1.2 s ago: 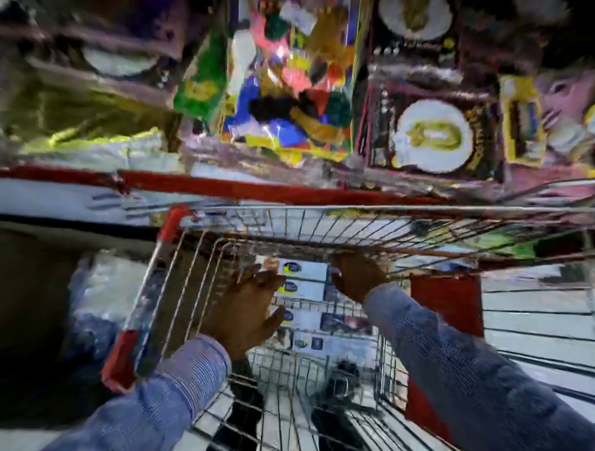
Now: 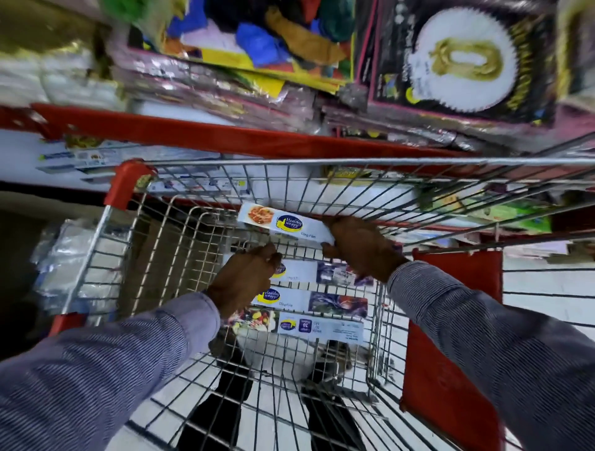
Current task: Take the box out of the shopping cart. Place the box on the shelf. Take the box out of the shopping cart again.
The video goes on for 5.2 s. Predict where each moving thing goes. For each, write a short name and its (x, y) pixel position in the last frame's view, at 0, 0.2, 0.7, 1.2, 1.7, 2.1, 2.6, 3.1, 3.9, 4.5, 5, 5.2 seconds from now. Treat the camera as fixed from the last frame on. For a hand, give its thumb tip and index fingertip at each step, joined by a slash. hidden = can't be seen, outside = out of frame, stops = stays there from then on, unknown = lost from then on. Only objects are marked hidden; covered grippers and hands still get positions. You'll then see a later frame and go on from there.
white cling film box: (299, 228) (291, 217) hidden hidden hidden hidden hidden hidden hidden hidden hidden hidden
white cling film box: (305, 301) (305, 301) (305, 301) (305, 301) (305, 301) (305, 301) (305, 301) (305, 301) (305, 301) (287, 300) (292, 276) (295, 264)
left hand: (265, 274)/(278, 249) (241, 283)/(260, 254) unknown
right hand: (322, 242)/(323, 216) (319, 234)/(318, 202) unknown

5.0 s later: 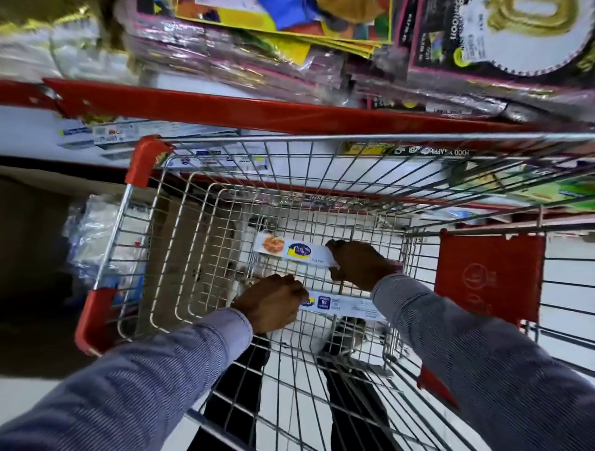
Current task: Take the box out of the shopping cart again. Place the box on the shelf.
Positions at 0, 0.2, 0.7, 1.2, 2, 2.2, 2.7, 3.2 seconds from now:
white cling film box: (311, 254) (315, 243) (320, 167) hidden hidden hidden hidden hidden
white cling film box: (321, 303) (319, 303) (327, 283) hidden hidden hidden hidden hidden
left hand: (294, 308)/(299, 296) (289, 300)/(298, 284) (272, 290)/(292, 248) unknown
right hand: (332, 268)/(331, 244) (337, 263)/(341, 232) (363, 201)/(361, 134) unknown

